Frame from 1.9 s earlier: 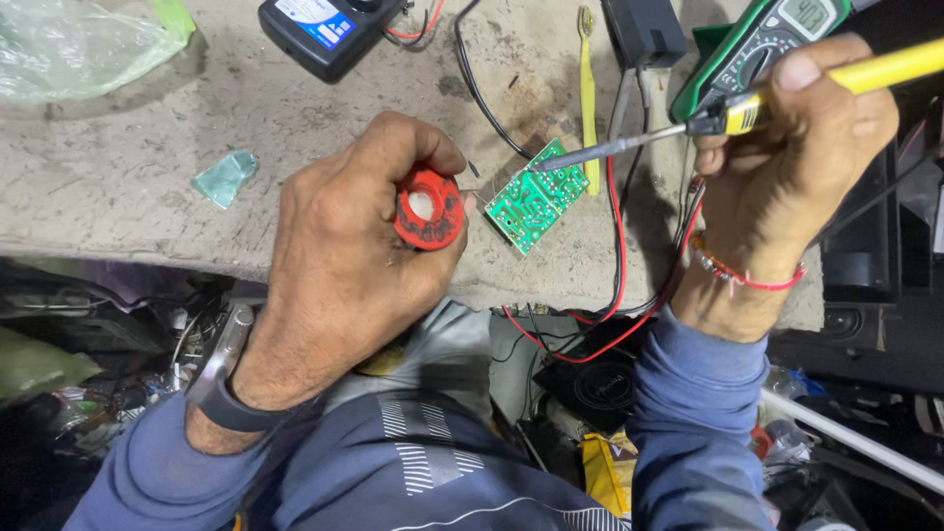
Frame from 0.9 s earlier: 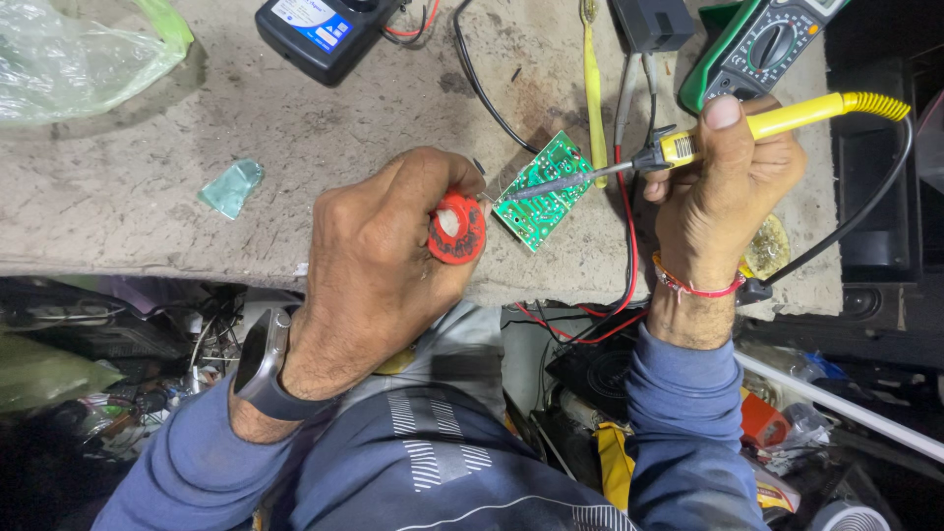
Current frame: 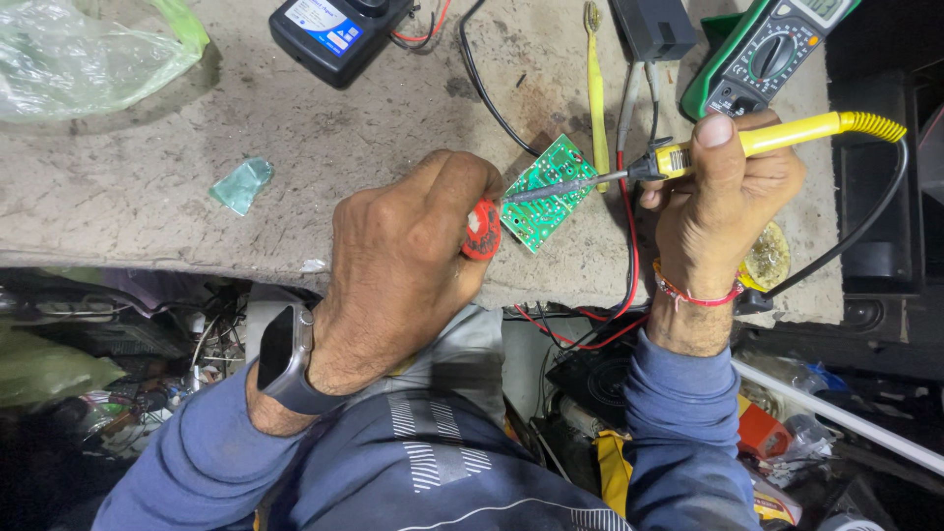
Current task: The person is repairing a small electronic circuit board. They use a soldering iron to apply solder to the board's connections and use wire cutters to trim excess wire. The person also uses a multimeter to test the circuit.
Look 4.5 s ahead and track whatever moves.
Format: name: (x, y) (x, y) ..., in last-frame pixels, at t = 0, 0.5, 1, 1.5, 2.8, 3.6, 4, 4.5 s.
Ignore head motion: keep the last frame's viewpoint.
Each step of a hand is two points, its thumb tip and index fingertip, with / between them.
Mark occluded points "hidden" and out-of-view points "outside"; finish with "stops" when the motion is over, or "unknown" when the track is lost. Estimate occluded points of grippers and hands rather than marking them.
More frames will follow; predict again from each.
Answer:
red solder wire spool: (481, 230) (450, 228) (427, 225) (450, 219) (438, 224) (476, 215) stops
left hand: (483, 223)/(489, 194) (465, 209)/(456, 186) (449, 214)/(436, 172) (466, 202)/(450, 157) (450, 209)/(441, 160) (482, 208)/(478, 158) (481, 207)/(477, 164) (487, 208)/(481, 166)
right hand: (723, 120)/(700, 157) (727, 118)/(704, 160) (748, 112)/(722, 146) (738, 110)/(714, 152) (741, 111)/(715, 156) (721, 115)/(704, 149) (720, 113)/(703, 145) (718, 113)/(701, 142)

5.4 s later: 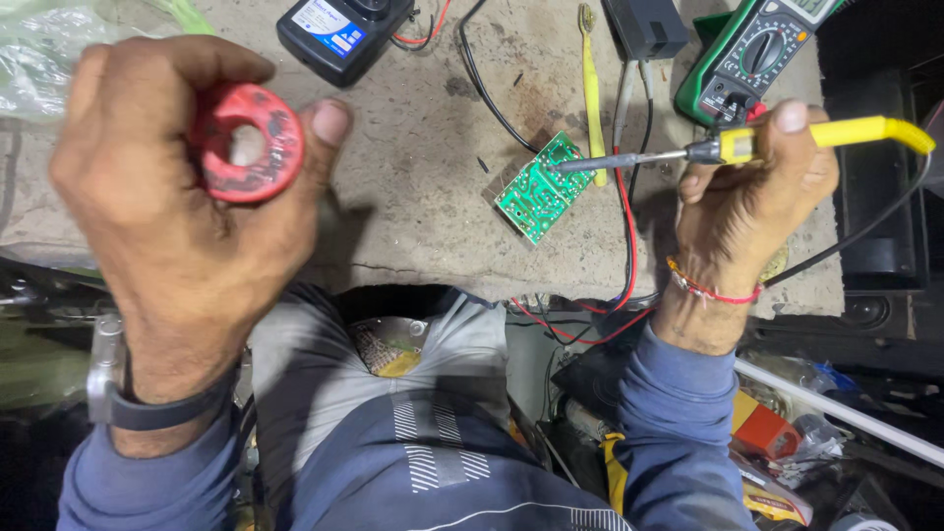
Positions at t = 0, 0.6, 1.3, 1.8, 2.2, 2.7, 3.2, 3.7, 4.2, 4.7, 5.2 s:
yellow soldering iron: (740, 145) (845, 270) (854, 351) (852, 388) (722, 277) (693, 250) (691, 258) (686, 289) (684, 288) (720, 301) (678, 304)
red solder wire spool: (245, 143) (47, 113) (114, 124) (186, 136) stops
green circuit board: (544, 189) (544, 189) (506, 186) (574, 152) (526, 170) (510, 168) (512, 163) (510, 161) (508, 159) (518, 165) (520, 164)
left hand: (312, 121)/(236, 95) (148, 139)/(140, 151) (496, 147)/(561, 178) (525, 161)/(543, 112) (501, 202)/(530, 123) (489, 206)/(507, 123) (492, 204)/(511, 120) (493, 203)/(509, 120) (492, 199)/(506, 120) (491, 201)/(514, 121) (495, 200)/(519, 121)
right hand: (802, 112)/(755, 158) (904, 278)/(852, 275) (896, 360)/(851, 368) (896, 398)/(845, 397) (758, 282)/(739, 276) (722, 247)/(716, 246) (719, 259)/(721, 254) (695, 288)/(723, 287) (694, 289)/(725, 285) (744, 309)/(768, 306) (683, 309)/(722, 299)

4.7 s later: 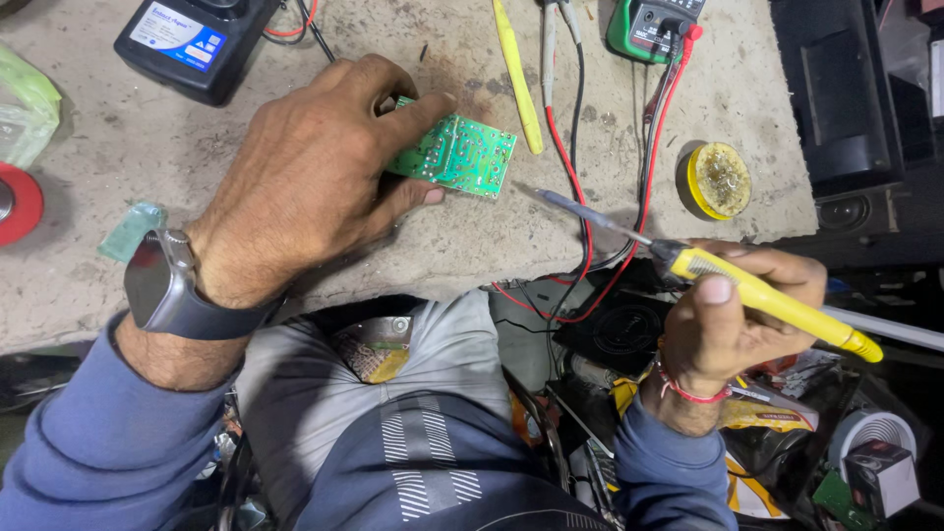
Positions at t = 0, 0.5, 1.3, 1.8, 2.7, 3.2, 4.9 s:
yellow soldering iron: (699, 267) (655, 278) (617, 318) (760, 313) (734, 318) (747, 322) hidden
green circuit board: (457, 153) (459, 152) (455, 149) (458, 153) (446, 158) (324, 118) hidden
left hand: (436, 196)/(445, 103) (440, 195)/(451, 102) (441, 196)/(446, 100) (438, 196)/(447, 103) (445, 199)/(423, 110) (344, 170)/(337, 115) (53, 385)/(25, 399)
right hand: (725, 274)/(750, 264) (660, 285)/(700, 266) (608, 313)/(654, 304) (783, 327)/(811, 318) (770, 331)/(782, 319) (787, 338)/(777, 334) unknown

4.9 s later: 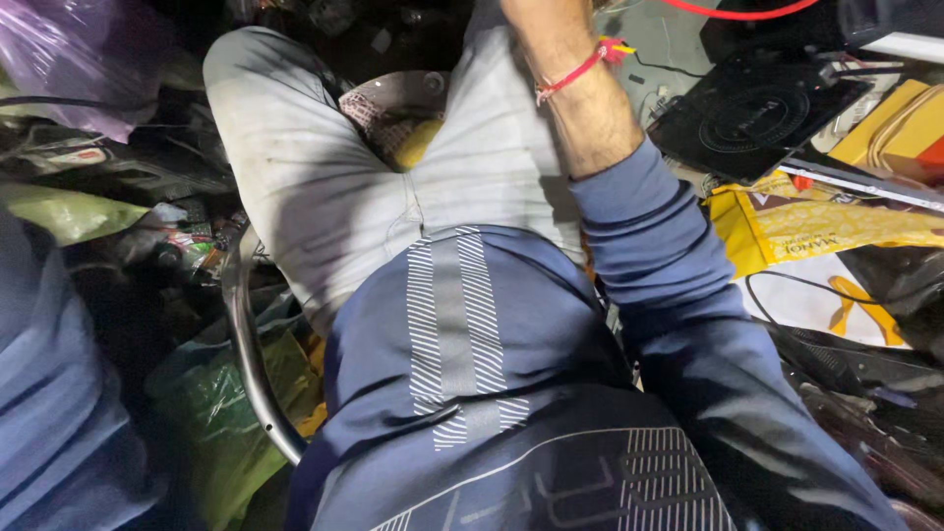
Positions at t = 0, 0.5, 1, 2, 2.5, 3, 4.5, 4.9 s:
red and yellow wire cutters: hidden hidden hidden hidden (531, 168) (645, 141) outside outside

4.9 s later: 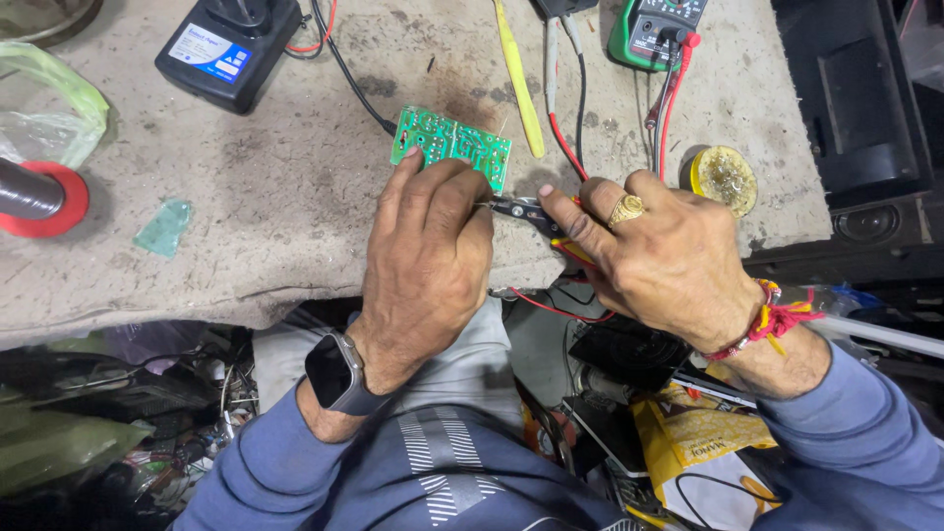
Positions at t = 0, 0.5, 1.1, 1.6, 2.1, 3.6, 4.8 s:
green circuit board: (453, 146) (466, 151) (472, 153) (472, 159) (472, 159) hidden hidden
red and yellow wire cutters: (552, 227) (568, 233) (568, 236) (575, 251) (583, 238) (575, 232) (573, 260)
left hand: (489, 233)/(486, 210) (493, 228)/(495, 204) (494, 220)/(485, 195) (474, 273)/(460, 254) (140, 424)/(108, 446) (502, 178)/(531, 158) (527, 181)/(525, 177)
right hand: (571, 255)/(535, 188) (588, 275)/(557, 182) (584, 267)/(550, 178) (603, 283)/(565, 204) (598, 286)/(581, 201) (587, 284)/(566, 184) (585, 325)/(590, 232)

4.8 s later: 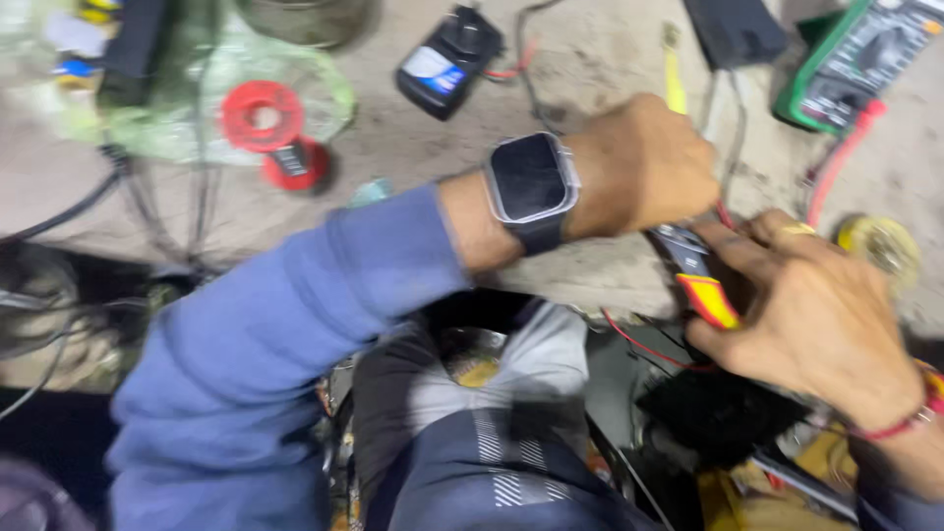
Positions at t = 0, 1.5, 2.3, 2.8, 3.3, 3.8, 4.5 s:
red and yellow wire cutters: (696, 273) (698, 243) (697, 240) (699, 240) (707, 237) stops
left hand: (667, 192)/(665, 190) (638, 184)/(644, 175) (639, 176)/(642, 173) (642, 170)/(654, 159) (624, 175)/(657, 169) (647, 173)/(674, 157) (643, 174)/(679, 152)
right hand: (702, 335)/(716, 249) (695, 295)/(696, 201) (700, 289)/(697, 204) (696, 278)/(691, 211) (712, 286)/(708, 196) (705, 278)/(706, 197) (700, 282)/(708, 192)

